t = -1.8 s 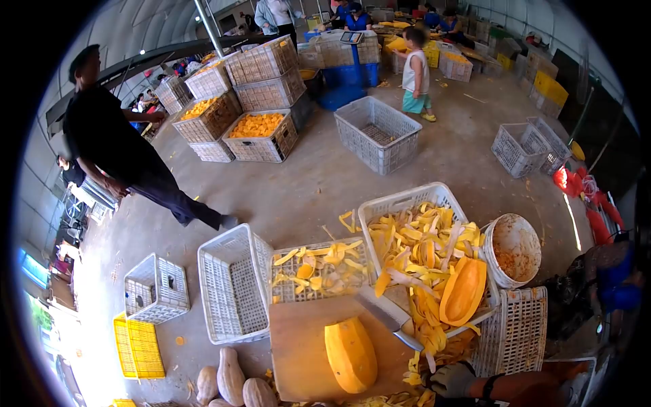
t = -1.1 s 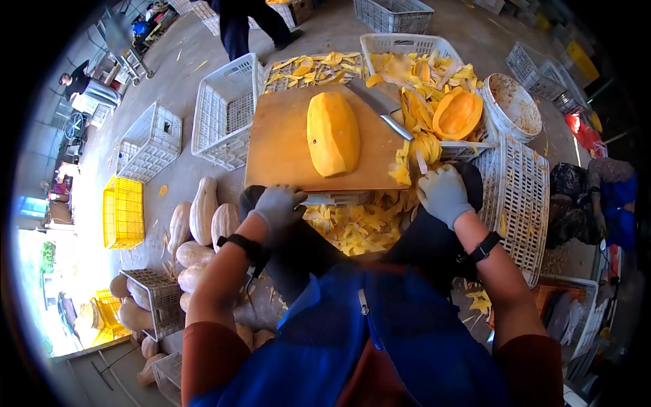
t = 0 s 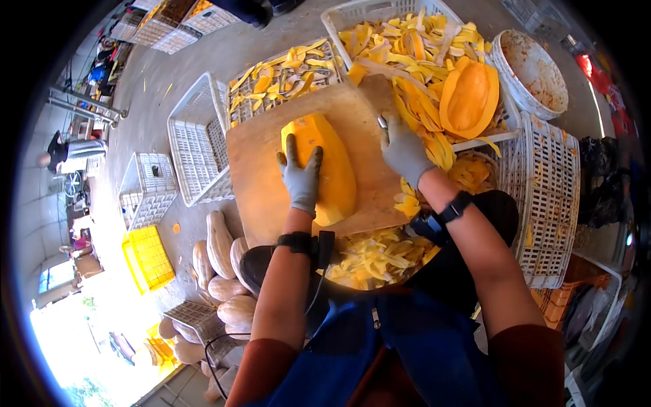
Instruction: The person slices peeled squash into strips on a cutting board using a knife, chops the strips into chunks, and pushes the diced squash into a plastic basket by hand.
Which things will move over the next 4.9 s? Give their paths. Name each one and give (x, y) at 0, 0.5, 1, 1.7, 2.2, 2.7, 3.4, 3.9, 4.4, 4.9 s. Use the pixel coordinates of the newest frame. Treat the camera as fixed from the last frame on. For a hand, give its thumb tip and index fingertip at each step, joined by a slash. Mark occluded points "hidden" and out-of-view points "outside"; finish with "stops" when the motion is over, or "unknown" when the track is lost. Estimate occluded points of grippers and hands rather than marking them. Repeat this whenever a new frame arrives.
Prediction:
steel cleaver knife: (377, 102) (342, 124) (329, 124) (346, 176) (355, 186) (332, 144) (310, 143) (352, 189) (327, 192) (289, 162)
peeled squash half: (321, 168) (321, 170) (319, 170) (318, 169) (318, 171) (331, 174) (333, 176) (335, 176) (315, 181) (309, 173)
left hand: (319, 151)/(290, 137) (315, 142)/(290, 130) (315, 143)/(291, 130) (312, 143)/(290, 130) (316, 150)/(293, 135) (314, 152)/(295, 144) (315, 154)/(297, 144) (317, 154)/(302, 141) (302, 181)/(285, 173) (287, 170)/(269, 169)
right hand: (380, 133)/(388, 119) (364, 161)/(368, 156) (341, 148)/(349, 149) (354, 207)/(362, 202) (372, 225)/(379, 214) (359, 190)/(365, 178) (327, 174)/(338, 167) (375, 229)/(383, 217) (348, 232)/(355, 222) (316, 198)/(325, 188)

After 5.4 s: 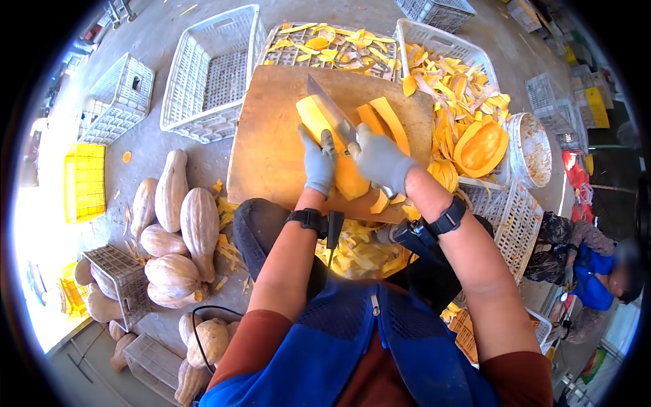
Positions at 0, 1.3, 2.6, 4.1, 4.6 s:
steel cleaver knife: (334, 112) (348, 160) (362, 174) (320, 83) (315, 85)
peeled squash half: (333, 148) (332, 148) (307, 134) (292, 135) (293, 136)
left hand: (328, 131)/(300, 124) (328, 131)/(313, 113) (298, 146)/(280, 112) (282, 169)/(245, 130) (281, 172)/(248, 133)
right hand: (351, 145)/(360, 141) (362, 206)/(372, 201) (369, 224)/(373, 221) (333, 110)/(339, 109) (339, 113)/(345, 109)

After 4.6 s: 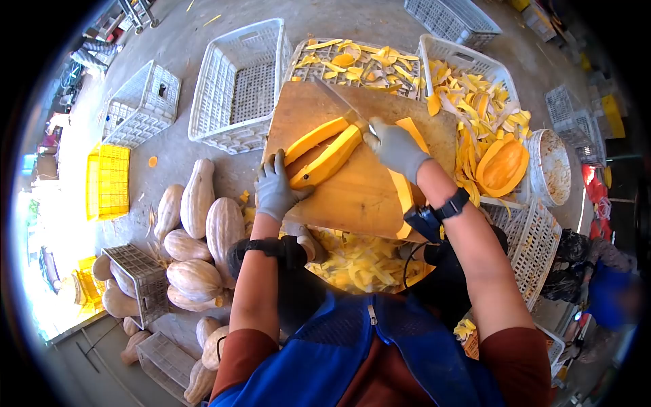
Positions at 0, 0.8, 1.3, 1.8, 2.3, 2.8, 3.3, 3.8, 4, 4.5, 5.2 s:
steel cleaver knife: (344, 106) (333, 141) (340, 151) (325, 154) (321, 150) (310, 166) (314, 172) (293, 183) (302, 177) (292, 184) (411, 168)
peeled squash half: (321, 154) (308, 161) (309, 165) (307, 171) (305, 170) (304, 176) (301, 181) (289, 187) (286, 187) (284, 189) hidden
left hand: (310, 188)/(278, 149) (308, 185)/(278, 150) (316, 187)/(287, 156) (314, 191)/(286, 162) (313, 189)/(278, 166) (310, 190)/(287, 166) (312, 190)/(286, 167) (292, 197)/(277, 179) (286, 200)/(277, 187) (300, 203)/(278, 184) (294, 134)/(284, 115)
right hand: (367, 134)/(372, 130) (353, 171)/(360, 166) (355, 188)/(363, 182) (346, 189)/(354, 186) (347, 189)/(356, 182) (337, 209)/(347, 202) (333, 206)/(342, 200) (316, 216)/(327, 210) (321, 217)/(331, 212) (313, 220)/(322, 215) (411, 222)/(411, 219)

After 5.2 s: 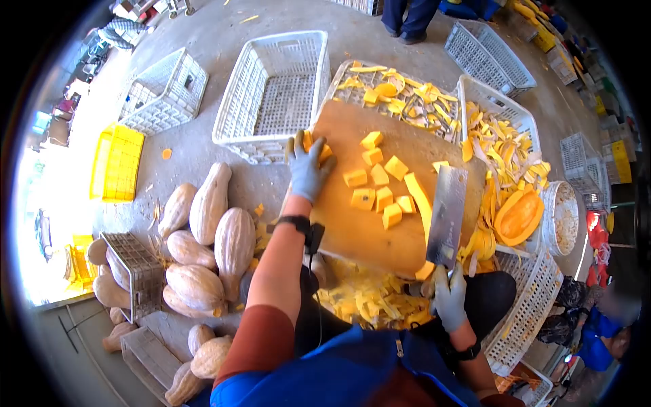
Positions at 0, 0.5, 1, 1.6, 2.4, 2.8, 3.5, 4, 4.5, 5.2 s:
steel cleaver knife: (447, 217) (434, 205) (402, 213) (394, 236) (376, 223) (391, 224) (368, 228) (358, 208) (363, 204) (429, 235)
white plastic basket: (275, 97) (274, 108) (261, 137) stops
left hand: (331, 160)/(324, 139) (283, 164)/(285, 163) (348, 204)/(345, 189) (354, 233)/(351, 207) (319, 208)/(302, 184) (361, 189)/(362, 170) (334, 209)/(331, 192) (336, 207)/(332, 191) (352, 221)/(346, 195) (380, 254)/(378, 233)
right hand: (439, 269)/(439, 266) (429, 255)/(430, 248) (407, 269)/(412, 265) (407, 283)/(412, 274) (385, 266)/(391, 262) (394, 269)/(401, 269) (377, 271)/(385, 267) (376, 250)/(383, 245) (373, 250)/(379, 248) (425, 283)/(432, 273)

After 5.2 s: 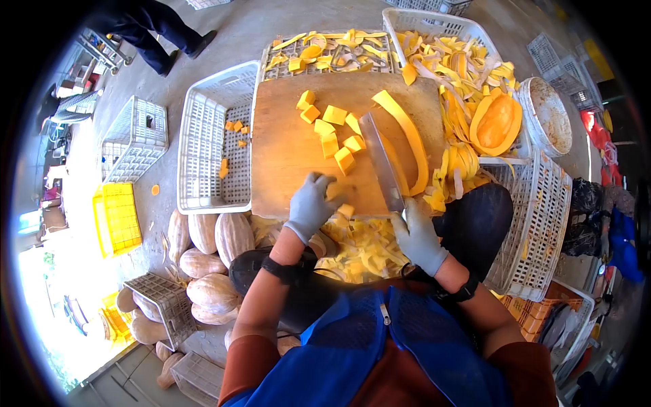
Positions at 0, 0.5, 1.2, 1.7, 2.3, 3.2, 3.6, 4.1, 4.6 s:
steel cleaver knife: (381, 165) (389, 161) (408, 154) (425, 153) (397, 140) (373, 142) (376, 139) (389, 151) (385, 146)
wide peeled squash strip: (394, 163) (394, 163) (394, 163) (375, 156) (354, 151) (361, 153) (362, 156) (358, 176) (352, 165)
diced squash chunks: (332, 130) (303, 125) (234, 124) (234, 160) stops
left hand: (342, 200)/(335, 182) (316, 143)/(308, 125) (262, 130)/(254, 105) (379, 161)/(361, 139) (335, 177)/(332, 150) (364, 186)/(347, 154) (361, 186)/(347, 153) (357, 186)/(353, 168) (333, 187)/(337, 151)
right hand: (395, 216)/(400, 203) (401, 214)/(405, 198) (418, 207)/(422, 194) (433, 211)/(439, 200) (410, 188)/(413, 176) (393, 193)/(395, 185) (385, 172)/(386, 168) (398, 196)/(405, 190) (404, 194)/(408, 183)

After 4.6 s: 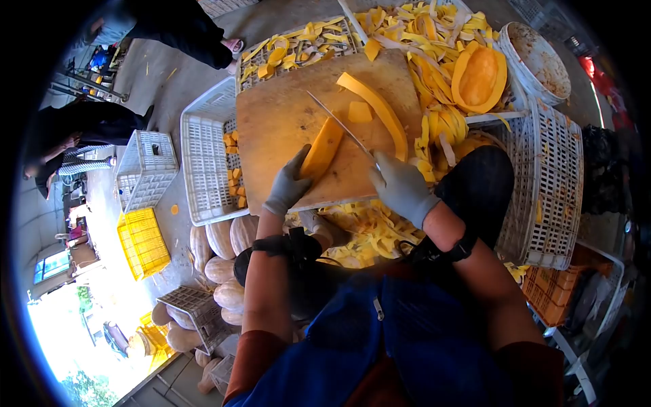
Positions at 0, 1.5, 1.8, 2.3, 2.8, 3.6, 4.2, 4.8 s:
steel cleaver knife: (343, 126) (321, 139) (324, 139) (306, 167) (295, 154) (313, 147) (316, 153) (303, 170)
wide peeled squash strip: (320, 153) (310, 163) (307, 168) (301, 186) (305, 188) (303, 171) (294, 173) (289, 181)
left hand: (311, 177)/(308, 142) (306, 192)/(297, 180) (310, 184)/(311, 179) (300, 198)/(304, 193) (314, 198)/(312, 192) (313, 201)/(301, 188) (292, 194)/(279, 181) (291, 194)/(280, 183)
right hand: (372, 170)/(377, 158) (349, 179)/(355, 170) (350, 180)/(356, 169) (358, 192)/(348, 175) (339, 175)/(339, 166) (356, 189)/(357, 172) (347, 188)/(354, 181) (333, 198)/(340, 190)

